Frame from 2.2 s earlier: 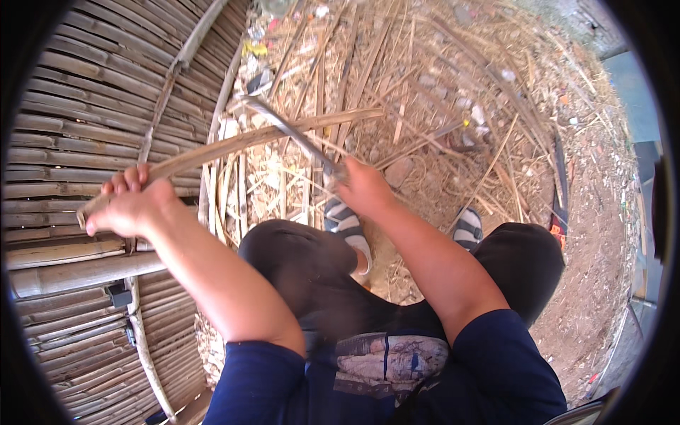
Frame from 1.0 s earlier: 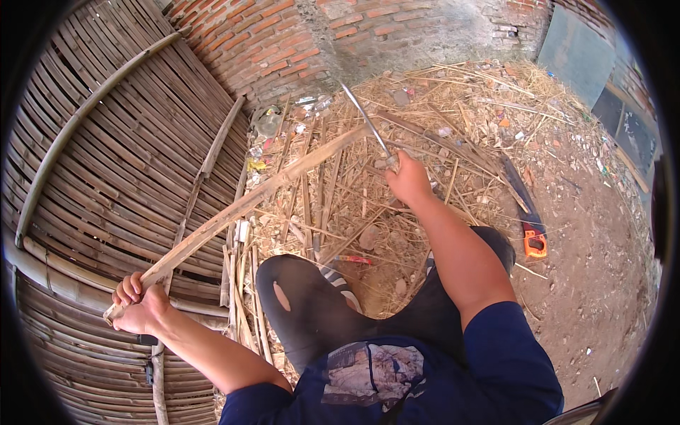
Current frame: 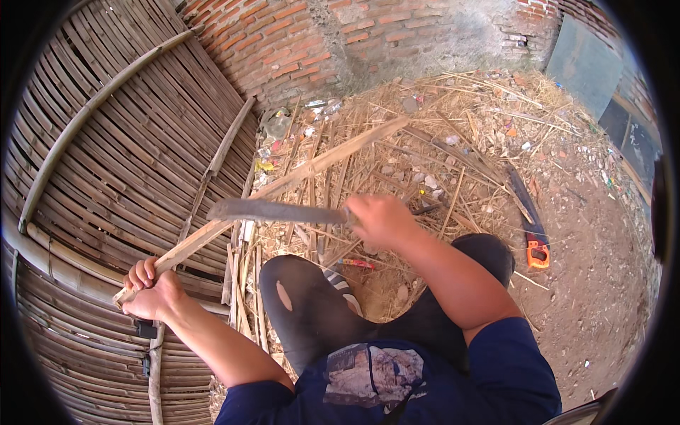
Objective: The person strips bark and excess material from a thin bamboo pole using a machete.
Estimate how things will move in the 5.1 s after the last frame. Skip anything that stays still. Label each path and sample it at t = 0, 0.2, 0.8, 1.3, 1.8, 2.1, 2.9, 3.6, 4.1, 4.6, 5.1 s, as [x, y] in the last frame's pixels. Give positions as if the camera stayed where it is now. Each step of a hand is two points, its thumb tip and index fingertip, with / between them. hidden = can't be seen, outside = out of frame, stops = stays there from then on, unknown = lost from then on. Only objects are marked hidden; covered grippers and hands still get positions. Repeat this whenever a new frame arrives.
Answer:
long thin bamboo strip: [266, 192] [262, 196] [252, 222] [249, 226] [252, 223] [257, 230] [282, 206] [278, 205] [289, 197] [279, 201] [283, 191]
steel machete: [289, 214] [361, 134] [341, 162] [322, 177] [333, 171] [341, 160] [294, 191] [354, 138] [362, 142] [333, 173] [291, 202]
left hand: [118, 306]/[130, 284] [117, 310]/[129, 286] [102, 345]/[115, 334] [99, 345]/[113, 332] [98, 347]/[111, 334] [106, 331]/[118, 315] [131, 279]/[155, 250] [156, 258]/[184, 224] [206, 206]/[232, 191] [183, 208]/[208, 186] [191, 196]/[222, 174]
right hand: [354, 217]/[355, 206] [388, 184]/[393, 172] [391, 194]/[391, 183] [379, 207]/[379, 196] [378, 207]/[380, 198] [383, 200]/[388, 192] [341, 229]/[349, 219] [368, 195]/[377, 189] [370, 194]/[381, 191] [350, 219]/[362, 216] [314, 243]/[322, 232]

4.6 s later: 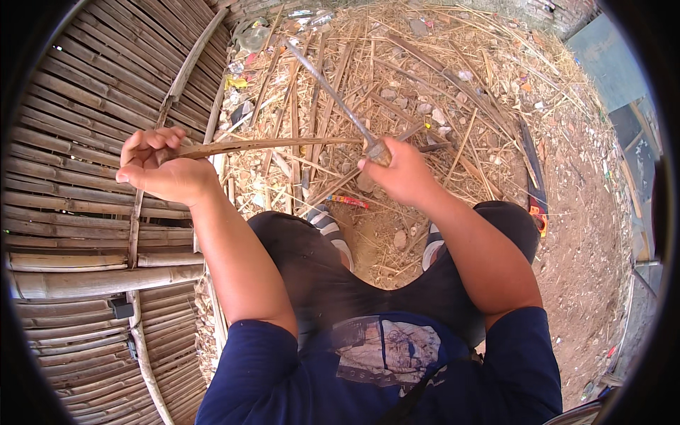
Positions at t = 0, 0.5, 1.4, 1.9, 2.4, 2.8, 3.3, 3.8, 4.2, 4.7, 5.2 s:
long thin bamboo strip: [260, 143] [267, 128] [268, 135] [269, 135] [266, 138] [267, 132] [272, 128] [273, 130] [270, 130] [265, 136] [261, 142]
steel machete: [337, 99] [273, 136] [268, 145] [268, 146] [284, 146] [285, 119] [300, 123] [311, 136] [330, 141] [336, 153] [326, 148]
left hand: [113, 184]/[148, 135] [121, 162]/[168, 110] [119, 190]/[158, 123] [119, 191]/[157, 127] [122, 192]/[162, 126] [124, 183]/[167, 118] [124, 167]/[182, 103] [106, 179]/[169, 111] [107, 171]/[167, 104] [108, 180]/[153, 119] [106, 178]/[142, 133]
right hand: [360, 165]/[373, 161] [306, 193]/[316, 177] [305, 199]/[315, 181] [308, 195]/[315, 177] [328, 191]/[333, 177] [315, 179]/[325, 163] [329, 179]/[336, 166] [333, 191]/[339, 177] [343, 194]/[349, 182] [342, 195]/[350, 186] [335, 194]/[343, 183]

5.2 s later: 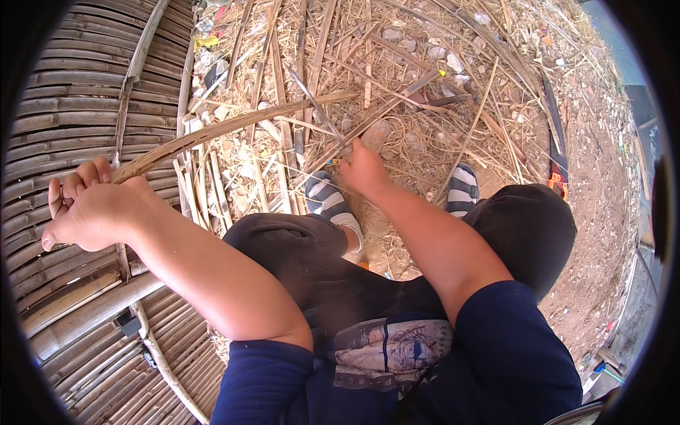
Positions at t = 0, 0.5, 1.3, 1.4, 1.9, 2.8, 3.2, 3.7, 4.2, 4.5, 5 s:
long thin bamboo strip: [225, 126] [223, 126] [222, 123] [221, 125] [219, 123] [220, 124] [203, 126] [194, 132] [188, 135] stops
steel machete: [318, 107] [314, 110] [293, 119] [227, 118] [294, 107] [188, 145] [241, 117] [245, 133] [263, 136] stops
left hand: [49, 256]/[64, 180] [42, 245]/[59, 178] [39, 241]/[57, 175] [40, 245]/[55, 176] [37, 229]/[55, 170] [39, 233]/[56, 173] [39, 227]/[56, 166] [44, 229]/[59, 168] [54, 225]/[66, 161] stops
right hand: [336, 163]/[344, 148] [336, 159]/[342, 144] [314, 165]/[323, 150] [278, 183]/[284, 163] [316, 164]/[324, 152] [264, 187]/[268, 166] [289, 166]/[292, 147] [319, 156]/[320, 139] [334, 162]/[332, 143] stops

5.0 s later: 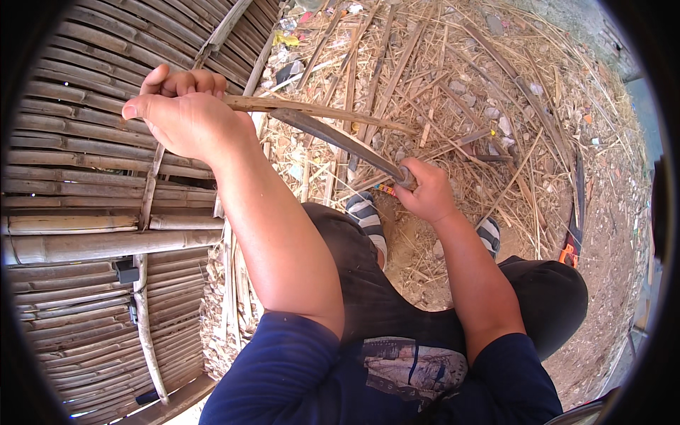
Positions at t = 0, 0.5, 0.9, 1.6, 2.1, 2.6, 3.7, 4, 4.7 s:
long thin bamboo strip: [303, 107] [302, 107] [298, 110] [303, 108] [291, 104] [287, 98] [303, 99] [293, 98] [307, 101]
steel machete: [342, 140] [342, 140] [331, 139] [343, 132] [343, 82] [328, 104] [329, 112] [343, 112] [346, 109]
left hand: [122, 119]/[173, 69] [120, 118]/[174, 68] [127, 117]/[170, 76] [124, 113]/[174, 70] [120, 141]/[180, 59] [124, 176]/[168, 52] [119, 129]/[183, 41] [126, 90]/[196, 36] [131, 91]/[210, 31]
right hand: [397, 186]/[402, 167] [395, 186]/[401, 171] [389, 192]/[392, 171] [399, 196]/[394, 178] [397, 182]/[403, 160] [385, 190]/[394, 167] [394, 181]/[408, 164] [406, 188]/[420, 170] [389, 181]/[411, 170]

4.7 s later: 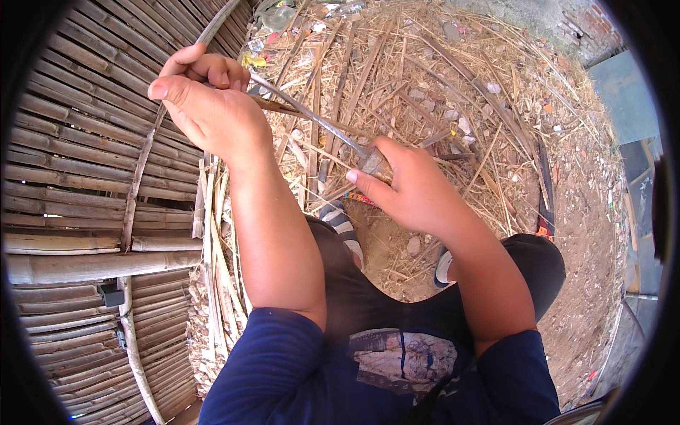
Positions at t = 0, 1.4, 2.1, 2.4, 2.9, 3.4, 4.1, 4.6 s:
long thin bamboo strip: [285, 109] [305, 115] [308, 116] [305, 118] [312, 113] [310, 113] [295, 122] [265, 143]
steel machete: [316, 118] [282, 115] [339, 123] [272, 117] [320, 123] [349, 143] [322, 131] [342, 174]
left hand: [141, 96]/[204, 50] [132, 107]/[199, 53] [124, 119]/[189, 61] [122, 123]/[183, 61] [133, 80]/[190, 64] [133, 80]/[187, 62] [122, 104]/[163, 77] [80, 129]/[113, 98]
right hand: [357, 177]/[376, 167] [328, 179]/[345, 164] [358, 173]/[371, 166] [320, 182]/[330, 163] [348, 180]/[357, 166] [360, 183]/[366, 172] [344, 186]/[351, 174] [347, 206]/[353, 198]

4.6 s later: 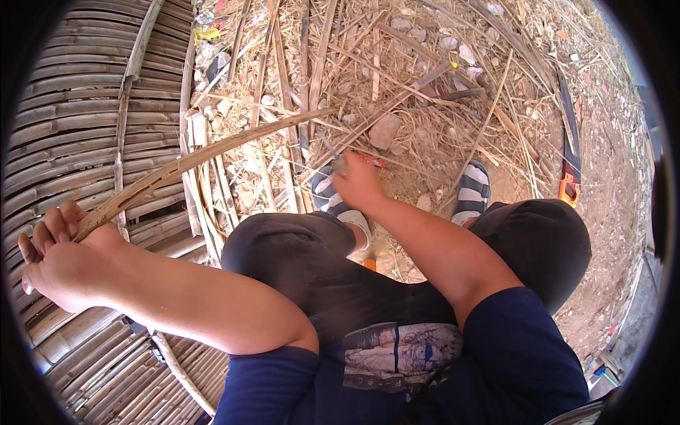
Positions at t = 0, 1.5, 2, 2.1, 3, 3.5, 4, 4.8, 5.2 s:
long thin bamboo strip: [197, 157] [202, 159] [209, 160] [206, 154] [201, 156] [193, 158] [212, 137] [220, 135] [217, 141]
steel machete: [323, 139] [304, 126] [303, 128] [302, 121] [318, 121] [304, 121] [318, 112] [320, 111] [337, 116]
left hand: [28, 274]/[30, 228] [66, 271]/[67, 227] [68, 269]/[69, 224] [70, 269]/[69, 225] [53, 254]/[69, 205] [37, 271]/[50, 251] [54, 213]/[72, 179] [71, 199]/[83, 170] [71, 209]/[82, 181]
right hand: [336, 176]/[342, 164] [337, 172]/[341, 156] [340, 173]/[346, 161] [338, 168]/[343, 152] [349, 165]/[350, 149] [335, 171]/[341, 154] [340, 163]/[350, 153] [335, 160]/[342, 145] [364, 155]/[370, 142]

